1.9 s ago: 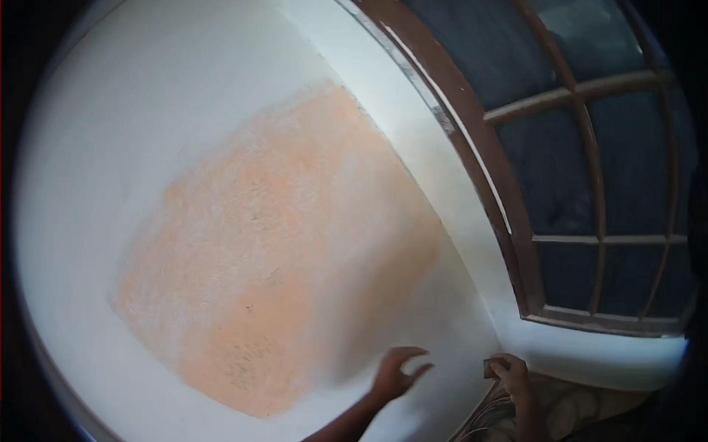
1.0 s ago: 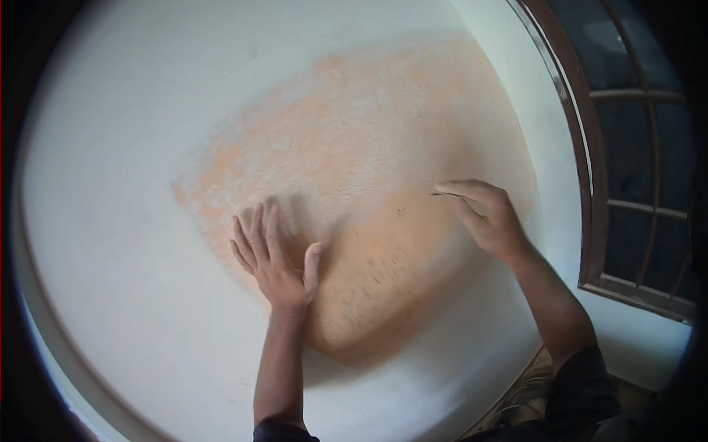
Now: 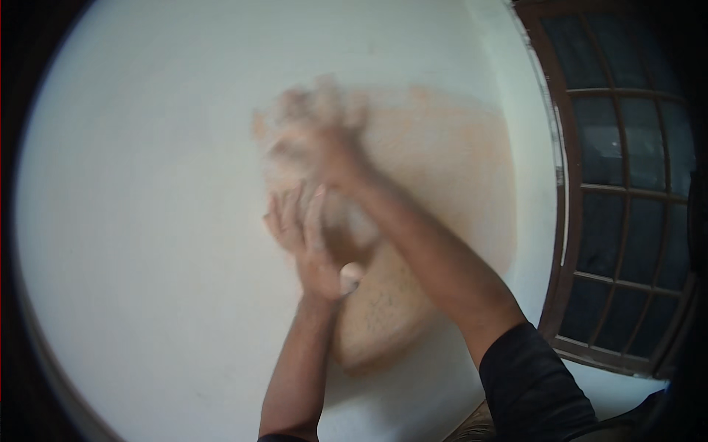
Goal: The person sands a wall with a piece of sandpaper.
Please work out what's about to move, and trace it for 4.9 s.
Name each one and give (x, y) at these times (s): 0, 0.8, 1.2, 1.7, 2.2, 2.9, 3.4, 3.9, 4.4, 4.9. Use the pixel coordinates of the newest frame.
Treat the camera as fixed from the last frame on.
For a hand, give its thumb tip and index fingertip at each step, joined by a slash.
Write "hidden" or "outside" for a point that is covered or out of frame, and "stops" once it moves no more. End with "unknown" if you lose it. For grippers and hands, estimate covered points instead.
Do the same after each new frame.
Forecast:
small folded piece of brown sandpaper: (293, 102) (345, 105) (263, 115) (408, 120) (359, 104) (449, 136) (497, 130) (478, 104) (490, 104) (494, 118)
left hand: (363, 271)/(316, 189) (368, 256)/(313, 188) (381, 248)/(312, 190) (384, 233)/(337, 197) (348, 219)/(318, 195) (411, 265)/(375, 239) (421, 254)/(391, 229) (467, 190)/(458, 168) (468, 158)/(467, 147) (470, 141)/(468, 127)
right hand: (269, 152)/(278, 107) (350, 145)/(339, 103) (280, 160)/(250, 111) (402, 148)/(403, 110) (362, 146)/(352, 121) (442, 169)/(454, 135) (483, 125)/(498, 127) (465, 127)/(472, 105) (486, 106)/(486, 104) (492, 124)/(491, 117)

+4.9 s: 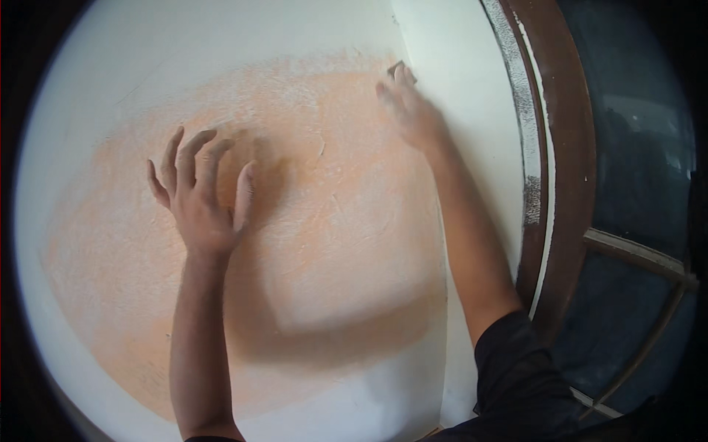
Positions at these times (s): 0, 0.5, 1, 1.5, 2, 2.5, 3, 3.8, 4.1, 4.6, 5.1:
small folded piece of brown sandpaper: (398, 72) (395, 68) (390, 47) (381, 54) (394, 61) (389, 47) (402, 57) (406, 52) (401, 61) (392, 60) (396, 59)
left hand: (241, 163)/(226, 140) (272, 165)/(259, 139) (209, 144)/(191, 123) (308, 125)/(291, 79) (310, 129)/(289, 110) (316, 132)/(295, 120) (302, 117)/(285, 120) (253, 119)/(238, 94) (230, 130)/(211, 106) (244, 143)/(226, 116) (219, 192)/(203, 164)
right hand: (381, 87)/(404, 70) (367, 85)/(398, 61) (369, 62)/(398, 50) (360, 72)/(388, 51) (374, 80)/(404, 61) (373, 67)/(401, 43) (377, 70)/(412, 50) (374, 62)/(415, 44) (382, 77)/(408, 58) (383, 77)/(396, 61) (401, 77)/(405, 58)

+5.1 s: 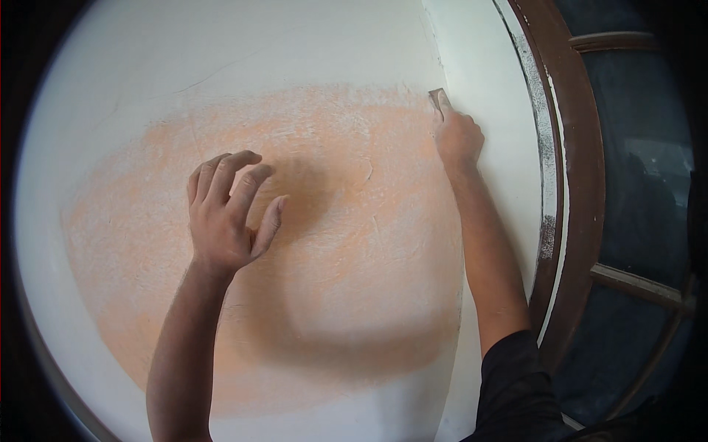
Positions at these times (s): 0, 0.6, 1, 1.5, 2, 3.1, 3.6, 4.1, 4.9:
small folded piece of brown sandpaper: (437, 98) (447, 102) (451, 99) (449, 94) (443, 92) (421, 89) (424, 93) (438, 96) (322, 94)
left hand: (275, 195)/(265, 167) (229, 208)/(217, 193) (228, 209)/(215, 189) (221, 202)/(205, 174) (210, 205)/(195, 183) (262, 162)/(249, 144) (271, 169)/(260, 153) (259, 172)/(249, 166) (257, 167)/(251, 157)
right hand: (440, 116)/(445, 98) (442, 100)/(452, 98) (450, 98)/(458, 97) (448, 94)/(452, 100) (439, 99)/(446, 89) (430, 101)/(431, 90) (433, 104)/(438, 86) (442, 108)/(441, 98) (335, 115)/(330, 93)

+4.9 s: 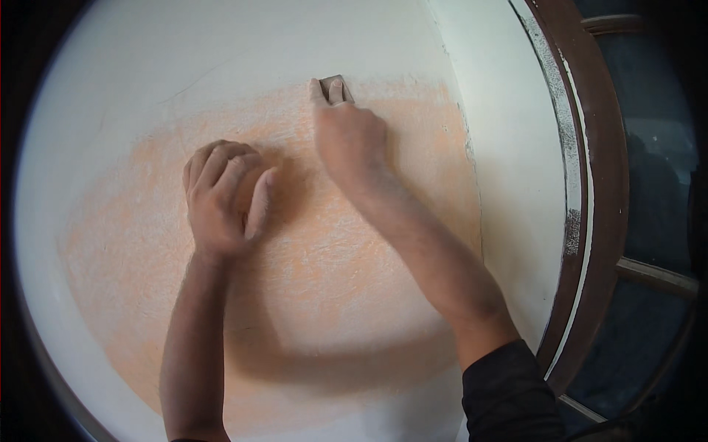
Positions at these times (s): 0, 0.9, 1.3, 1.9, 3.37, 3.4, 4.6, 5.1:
small folded piece of brown sandpaper: (333, 90) (296, 94) (455, 89) (250, 94) (337, 80) (364, 79) (460, 105) (457, 84)
left hand: (267, 173)/(259, 161) (213, 211)/(207, 190) (132, 237)/(137, 217) (137, 249)/(118, 220) (107, 277)/(82, 248) (111, 275)/(86, 243) (275, 208)/(226, 172) (279, 207)/(248, 173)
right hand: (348, 111)/(341, 87) (306, 116)/(299, 89) (457, 103)/(454, 83) (287, 133)/(282, 126) (339, 97)/(333, 78) (370, 96)/(365, 74) (460, 119)/(460, 107) (449, 93)/(457, 78)

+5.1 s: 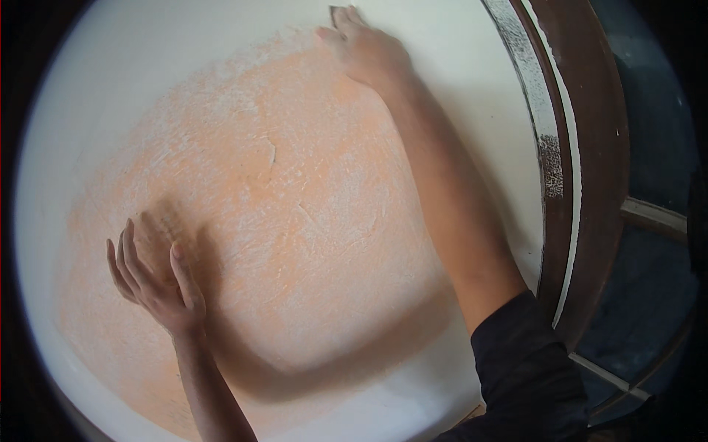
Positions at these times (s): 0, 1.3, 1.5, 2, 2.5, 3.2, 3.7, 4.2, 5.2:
small folded piece of brown sandpaper: (342, 17) (306, 195) (356, 359) (340, 404) outside outside outside (368, 427) (371, 426)
left hand: (167, 244)/(127, 225) (333, 386)/(321, 373) (356, 396)/(356, 383) (345, 409)/(337, 401) outside/(306, 441) outside outside/(331, 436) (360, 430)/(351, 417) (369, 430)/(362, 429)
right hand: (333, 31)/(341, 10) (332, 202)/(325, 189) (369, 360)/(364, 335) (358, 407)/(352, 383) outside/(311, 433) outside/(297, 437) (345, 441)/(343, 436) (375, 420)/(372, 416) (387, 426)/(377, 417)

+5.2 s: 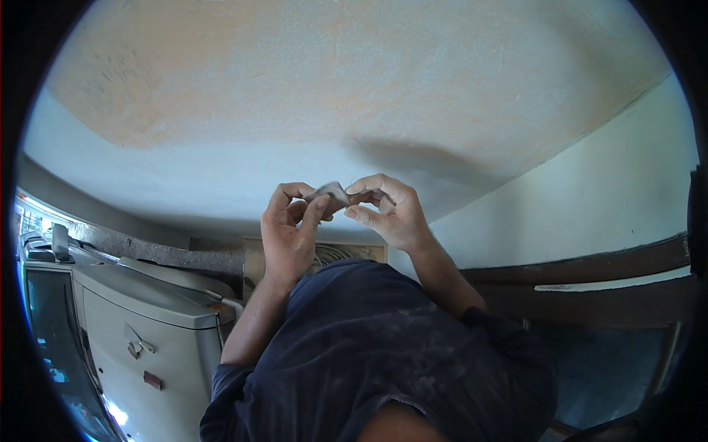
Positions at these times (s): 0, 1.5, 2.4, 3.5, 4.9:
small folded piece of brown sandpaper: (331, 197) (255, 196) (230, 199) (235, 197) (261, 212)
left hand: (324, 200)/(315, 192) (244, 200)/(244, 193) (216, 201)/(218, 194) (224, 201)/(221, 201) (250, 211)/(248, 208)
right hand: (348, 212)/(347, 191) (272, 214)/(287, 182) (236, 209)/(232, 201) (244, 210)/(288, 164) (265, 238)/(309, 181)

